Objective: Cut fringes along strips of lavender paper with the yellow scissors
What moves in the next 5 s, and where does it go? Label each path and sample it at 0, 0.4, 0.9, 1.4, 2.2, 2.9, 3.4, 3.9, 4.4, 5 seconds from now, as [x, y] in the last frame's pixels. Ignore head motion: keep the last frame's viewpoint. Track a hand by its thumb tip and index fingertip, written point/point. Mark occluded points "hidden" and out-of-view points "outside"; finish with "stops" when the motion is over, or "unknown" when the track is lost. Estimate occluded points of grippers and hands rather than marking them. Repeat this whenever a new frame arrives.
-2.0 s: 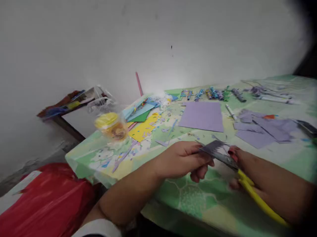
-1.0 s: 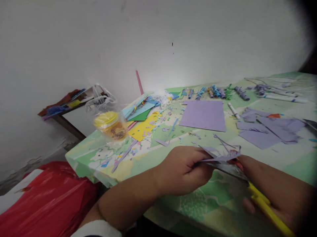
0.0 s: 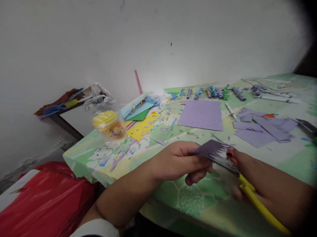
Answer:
yellow-handled scissors: [241, 176] [241, 177] [241, 176] [239, 174] [237, 173] [236, 166] [237, 169] stops
fringed lavender paper strip: [209, 148] [207, 146] [210, 149] [208, 146] [206, 147] [202, 137] [203, 140] [205, 144] [206, 144] [201, 138]
left hand: [217, 162]/[208, 172] [209, 157]/[201, 173] [209, 160]/[206, 170] [218, 155]/[207, 169] [213, 161]/[208, 170] [207, 151]/[203, 156] [203, 152]/[198, 163] [207, 152]/[199, 167] [215, 158]/[206, 166] [209, 153]/[202, 161]
right hand: [227, 182]/[219, 157] [232, 183]/[220, 156] [229, 180]/[219, 158] [226, 179]/[218, 156] [225, 177]/[218, 158] [225, 172]/[223, 158] [227, 176]/[222, 158] stops

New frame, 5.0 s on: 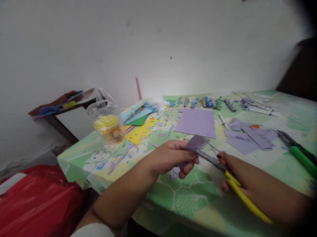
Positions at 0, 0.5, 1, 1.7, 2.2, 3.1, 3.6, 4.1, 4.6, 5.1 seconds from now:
yellow-handled scissors: [227, 173] [228, 174] [228, 175] [228, 176] [227, 173] [228, 176] [226, 174] [219, 167] [220, 165] [221, 164]
fringed lavender paper strip: [195, 143] [199, 146] [199, 148] [200, 148] [198, 145] [199, 149] [197, 146] [193, 142] stops
left hand: [201, 156]/[196, 163] [197, 155]/[194, 168] [200, 158]/[197, 167] [204, 159]/[199, 167] [200, 159]/[197, 166] [201, 159]/[196, 168] [202, 160]/[198, 166] [199, 155]/[195, 158] [196, 153]/[194, 157] [197, 153]/[194, 157]
right hand: [217, 180]/[213, 167] [218, 181]/[212, 165] [217, 184]/[212, 164] [216, 180]/[212, 164] [217, 179]/[213, 164] [216, 184]/[212, 166] [215, 180]/[212, 163] [213, 178]/[214, 161] [212, 170]/[211, 157] [215, 176]/[215, 160]

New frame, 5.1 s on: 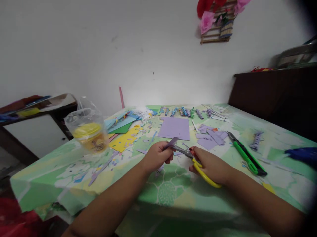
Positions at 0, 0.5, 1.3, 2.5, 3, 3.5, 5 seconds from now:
yellow-handled scissors: [194, 159] [196, 161] [198, 161] [199, 165] stops
fringed lavender paper strip: [172, 142] [174, 143] [172, 140] [177, 147] stops
left hand: [175, 150]/[173, 154] [177, 151]/[174, 157] [174, 147]/[172, 154] [178, 153]/[176, 161] [179, 154]/[175, 162] [174, 157]/[174, 166] [179, 156]/[175, 167]
right hand: [190, 169]/[189, 157] [190, 170]/[191, 160] [192, 169]/[191, 156] [192, 170]/[191, 160] [192, 171]/[191, 160] [192, 174]/[187, 159] [193, 175]/[189, 160]

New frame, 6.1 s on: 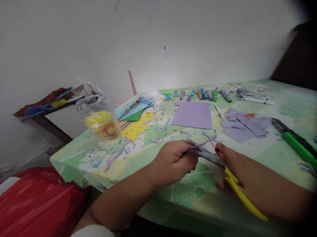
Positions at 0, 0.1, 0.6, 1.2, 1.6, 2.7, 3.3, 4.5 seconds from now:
yellow-handled scissors: [226, 169] [226, 170] [226, 170] [225, 172] [225, 172] hidden [223, 161] hidden
fringed lavender paper strip: [199, 145] [199, 146] [204, 147] [205, 149] [205, 149] [196, 146] [193, 133] [202, 142]
left hand: [196, 155]/[190, 170] [196, 155]/[192, 171] [198, 157]/[194, 173] [198, 157]/[195, 173] [200, 156]/[194, 172] [202, 157]/[199, 165] [195, 145]/[192, 151] [204, 154]/[198, 164]

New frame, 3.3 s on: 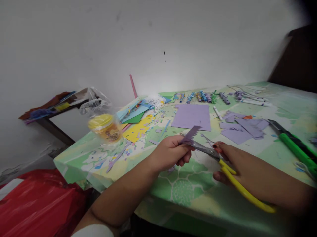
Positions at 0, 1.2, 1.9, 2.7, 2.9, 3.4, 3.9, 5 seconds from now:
yellow-handled scissors: [221, 161] hidden [224, 168] [223, 167] [223, 167] [224, 168] stops
fringed lavender paper strip: [191, 134] [199, 143] [199, 145] [193, 139] [195, 140] [199, 144] stops
left hand: [193, 146]/[190, 152] [200, 154]/[196, 163] [194, 156]/[187, 168] [196, 149]/[191, 160] [195, 150]/[189, 162] [193, 156]/[189, 169] [198, 158]/[196, 166] [193, 153]/[190, 168]

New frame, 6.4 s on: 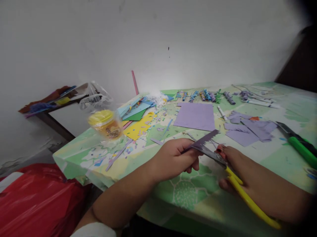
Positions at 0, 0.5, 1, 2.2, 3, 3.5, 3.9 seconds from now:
yellow-handled scissors: [228, 169] [228, 172] [230, 176] [228, 174] [226, 171] [228, 175] [228, 175]
fringed lavender paper strip: [202, 140] [203, 142] [209, 148] [210, 147] [203, 144] [209, 147] [210, 148]
left hand: [201, 154]/[197, 162] [199, 154]/[197, 167] [201, 157]/[201, 168] [206, 161]/[203, 167] [199, 153]/[196, 165] [201, 156]/[199, 169] [200, 159]/[203, 168]
right hand: [216, 176]/[212, 156] [216, 179]/[211, 155] [216, 186]/[211, 161] [212, 174]/[212, 161] [212, 176]/[211, 153] [217, 183]/[210, 159] [216, 182]/[210, 158]

